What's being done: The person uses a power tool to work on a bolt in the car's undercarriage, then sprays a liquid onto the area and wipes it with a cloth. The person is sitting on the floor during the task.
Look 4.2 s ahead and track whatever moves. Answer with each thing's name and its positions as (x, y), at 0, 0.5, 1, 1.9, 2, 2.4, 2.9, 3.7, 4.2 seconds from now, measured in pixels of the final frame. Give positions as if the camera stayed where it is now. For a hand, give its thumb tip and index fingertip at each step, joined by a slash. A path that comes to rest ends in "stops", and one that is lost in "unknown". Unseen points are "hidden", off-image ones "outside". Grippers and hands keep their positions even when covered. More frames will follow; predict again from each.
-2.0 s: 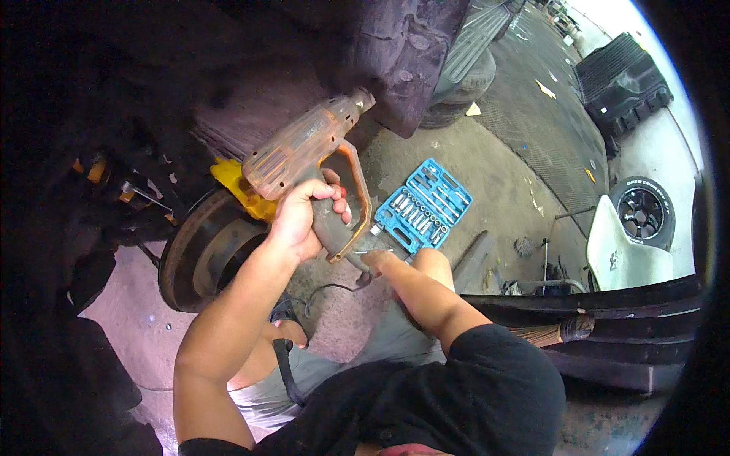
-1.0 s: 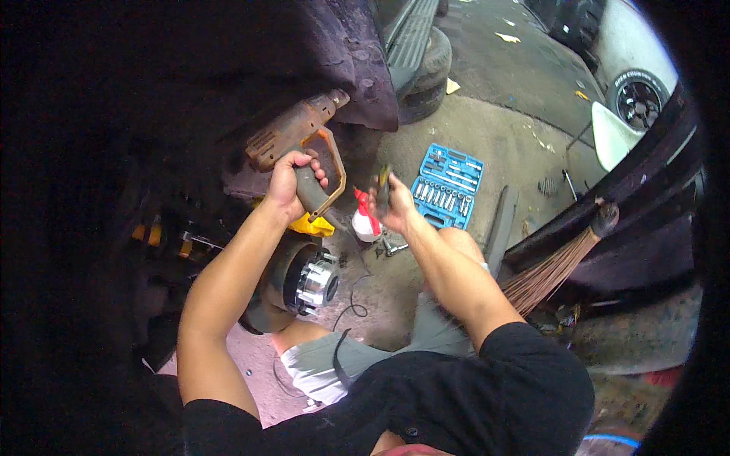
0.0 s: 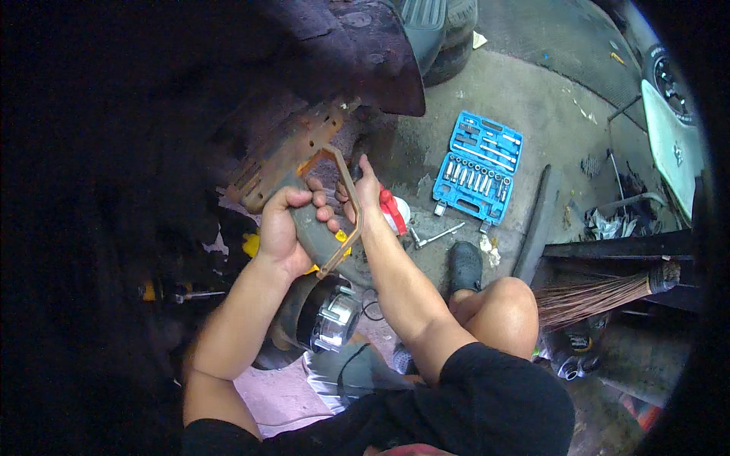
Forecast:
hammer with dark wooden handle: (354, 179) (343, 168) (351, 179) (355, 167) hidden hidden hidden (357, 163) (359, 163)
left hand: (304, 193)/(316, 184) (318, 195)/(332, 188) (317, 197)/(329, 187) unknown

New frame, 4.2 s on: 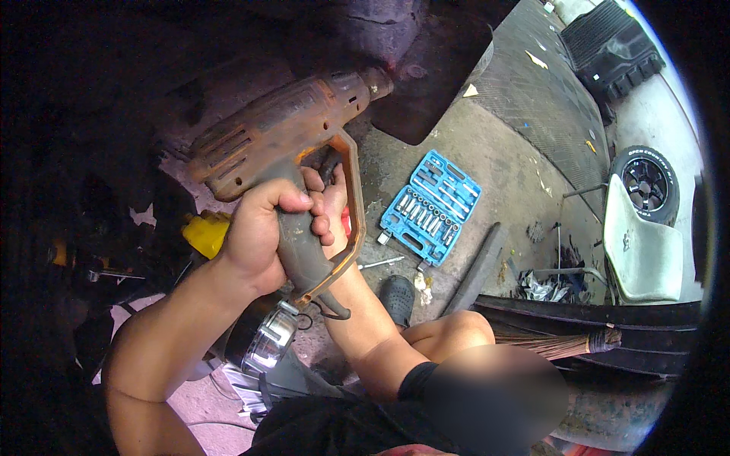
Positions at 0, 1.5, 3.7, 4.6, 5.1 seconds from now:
worn orange corded heat gun: (286, 136) (286, 152) (283, 148) (284, 143) (284, 142)
hammer with dark wooden handle: (327, 170) (334, 185) hidden hidden hidden

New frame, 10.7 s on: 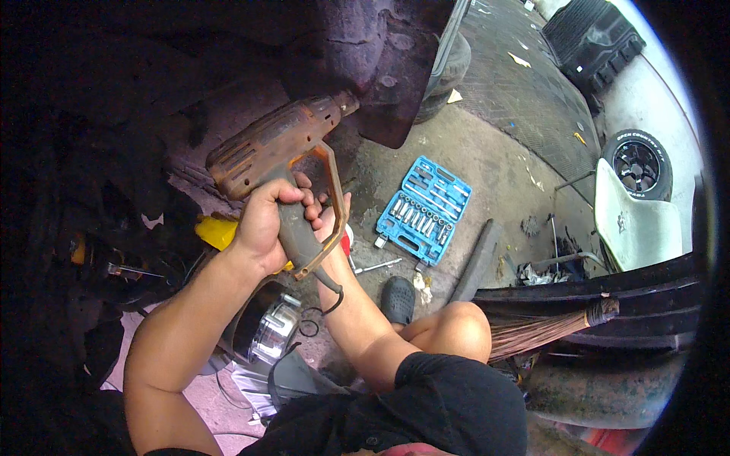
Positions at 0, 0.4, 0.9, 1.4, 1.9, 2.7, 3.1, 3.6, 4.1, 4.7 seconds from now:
hammer with dark wooden handle: (327, 202) (371, 199) (433, 165) (374, 230) (366, 232) (368, 240) stops
left hand: (293, 190)/(306, 179) (292, 190)/(302, 180) (299, 188)/(305, 177) (302, 178)/(307, 181) (308, 184)/(312, 183) (311, 185)/(317, 187) (313, 185)/(319, 199) (312, 185)/(316, 193) unknown
right hand: (349, 193)/(329, 193) (375, 186)/(367, 191) (403, 149)/(403, 160) (349, 232)/(356, 229) (335, 236)/(343, 225) (338, 242)/(346, 231) (337, 241)/(340, 229) stops

